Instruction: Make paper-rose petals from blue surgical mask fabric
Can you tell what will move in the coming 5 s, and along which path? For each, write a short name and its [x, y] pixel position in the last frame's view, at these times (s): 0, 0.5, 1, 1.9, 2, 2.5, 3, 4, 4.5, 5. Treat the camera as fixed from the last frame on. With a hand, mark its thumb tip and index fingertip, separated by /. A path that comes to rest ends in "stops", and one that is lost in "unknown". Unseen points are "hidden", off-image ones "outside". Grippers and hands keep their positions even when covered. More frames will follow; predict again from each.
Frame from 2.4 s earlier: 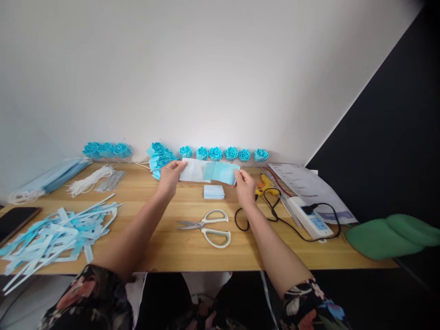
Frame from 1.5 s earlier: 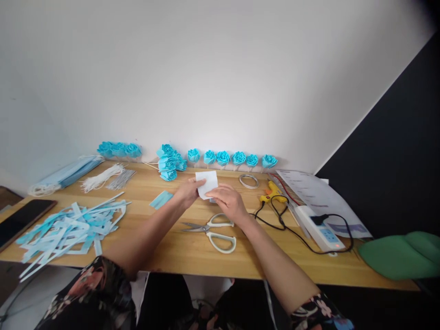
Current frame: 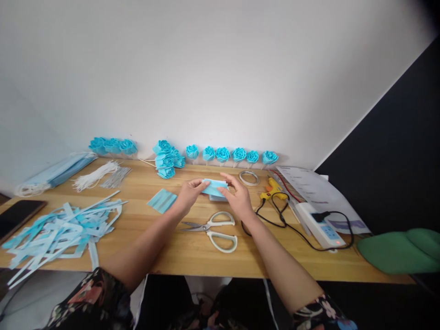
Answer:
right hand: [219, 187]/[220, 175] [224, 182]/[223, 187] [226, 181]/[225, 186] [218, 188]/[217, 186] [217, 190]/[217, 183] [221, 186]/[222, 188] [221, 187]/[221, 189] [220, 188]/[219, 178] [219, 187]/[222, 190] [221, 186]/[223, 187]

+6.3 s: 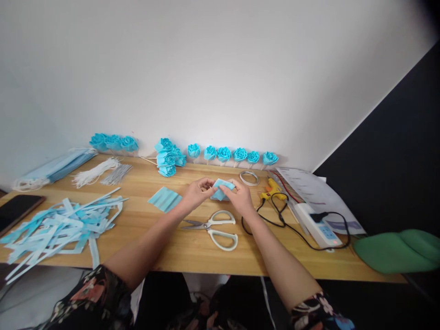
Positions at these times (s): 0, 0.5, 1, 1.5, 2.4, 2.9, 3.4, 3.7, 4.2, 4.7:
blue and white mask fabric piece: [221, 185] [218, 186] [216, 186] [222, 184] [219, 186] [214, 184] [211, 183] [200, 175] [193, 170] [194, 171]
white-handled scissors: [210, 227] [210, 227] [210, 227] [210, 227] [210, 227] [210, 227] [210, 227] [210, 227] [207, 228] [236, 208]
left hand: [219, 189]/[217, 186] [216, 183]/[212, 185] [215, 182]/[212, 183] [218, 187]/[215, 187] [217, 186]/[213, 189] [214, 183]/[212, 184] [214, 181]/[214, 183] [202, 172]/[201, 174] [193, 169]/[191, 169] [193, 170]/[191, 168]
right hand: [221, 186]/[224, 190] [220, 188]/[223, 191] [219, 188]/[221, 185] [223, 184]/[222, 184] [219, 188]/[221, 191] [220, 186]/[222, 189] [217, 191]/[219, 194] [219, 192]/[219, 194] [225, 234]/[208, 222] [234, 204]/[223, 201]

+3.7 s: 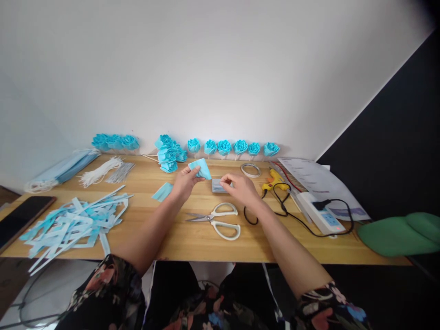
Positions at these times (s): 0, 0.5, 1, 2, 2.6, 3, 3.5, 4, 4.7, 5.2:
white-handled scissors: [212, 219] [210, 219] [237, 198] [223, 197] [218, 191] [216, 188] [216, 184] [218, 184] [216, 186] [215, 186]
left hand: [202, 166]/[201, 168] [193, 164]/[192, 163] [193, 164]/[192, 162] [197, 166]/[197, 164] [203, 168]/[203, 169] [201, 166]/[200, 167] [198, 165]/[199, 165] [200, 166]/[198, 167] [198, 164]/[197, 165] [196, 164]/[197, 165]
right hand: [220, 184]/[220, 187] [227, 224]/[211, 214] [235, 195]/[224, 192] [223, 194]/[211, 195] [220, 186]/[210, 189] [222, 178]/[209, 185] [223, 175]/[208, 182] [220, 176]/[208, 183] [218, 182]/[206, 184] [217, 183]/[206, 183]

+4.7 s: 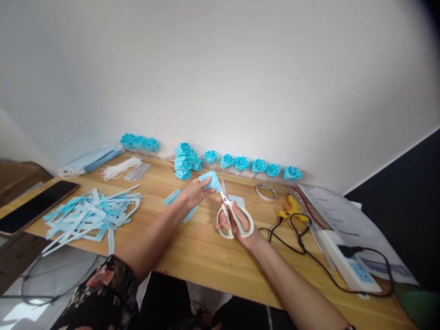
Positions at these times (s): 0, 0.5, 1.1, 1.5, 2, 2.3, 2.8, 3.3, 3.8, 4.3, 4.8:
blue and white mask fabric piece: [211, 181] [209, 180] [217, 186] [217, 186] [216, 184] [215, 185] [220, 190] [219, 190] [204, 179] [214, 187] [222, 191]
white-handled scissors: [228, 204] [228, 205] [231, 203] [230, 203] [230, 204] [229, 204] [232, 202] [231, 203] [226, 223] [216, 232] [218, 239]
left hand: [213, 178]/[212, 179] [211, 177]/[211, 178] [219, 183]/[219, 185] [220, 183]/[219, 185] [218, 181]/[218, 183] [218, 181]/[219, 185] [223, 187]/[225, 191] [223, 187]/[224, 190] [206, 173]/[204, 176] [216, 181]/[215, 182] [223, 190]/[222, 185]
right hand: [232, 202]/[218, 200] [231, 203]/[219, 200] [235, 200]/[221, 194] [236, 201]/[223, 190] [233, 201]/[223, 190] [234, 202]/[220, 194] [237, 200]/[222, 194] [236, 201]/[225, 190] [231, 230]/[223, 220] [223, 237]/[213, 228] [225, 210]/[232, 222]

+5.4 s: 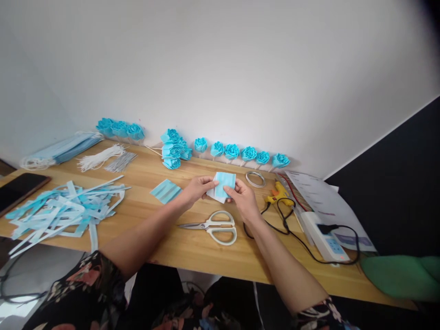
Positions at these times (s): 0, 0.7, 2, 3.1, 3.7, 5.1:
blue and white mask fabric piece: [223, 186] [221, 193] [222, 187] [222, 189] [222, 193] [246, 174]
left hand: [221, 182]/[219, 187] [222, 182]/[223, 196] [222, 184]/[216, 188] [222, 183]/[218, 191] [225, 189]/[221, 193] [224, 192]/[227, 183]
right hand: [224, 186]/[224, 183] [232, 189]/[222, 188] [231, 183]/[230, 186] [231, 183]/[232, 192] [226, 187]/[223, 190] [254, 172]/[251, 172]

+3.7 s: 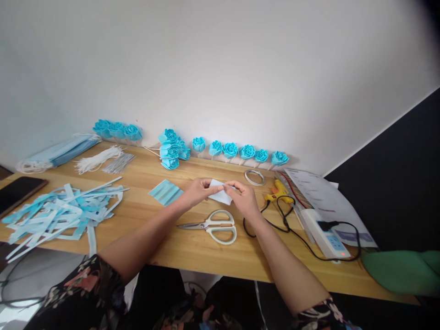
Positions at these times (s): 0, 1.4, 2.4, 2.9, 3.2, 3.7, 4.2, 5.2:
blue and white mask fabric piece: [221, 192] [244, 173] [223, 189] [223, 188] [222, 188] [218, 189] [218, 189] hidden
pleated blue mask fabric piece: [166, 192] [166, 192] [166, 192] [166, 192] [166, 192] [172, 198] [192, 193] [220, 181]
left hand: [223, 187]/[220, 192] [223, 191]/[226, 182] [217, 191]/[218, 193] [221, 204]/[228, 200] [223, 206]/[228, 203] [185, 188]/[190, 183] [199, 182]/[199, 183] [209, 173]/[207, 177]
right hand: [224, 186]/[222, 189] [253, 170]/[249, 171] [226, 183]/[223, 186] [227, 182]/[223, 182] [227, 184]/[221, 184] [221, 191]/[217, 189] [220, 190]/[214, 184] [234, 179]/[233, 183]

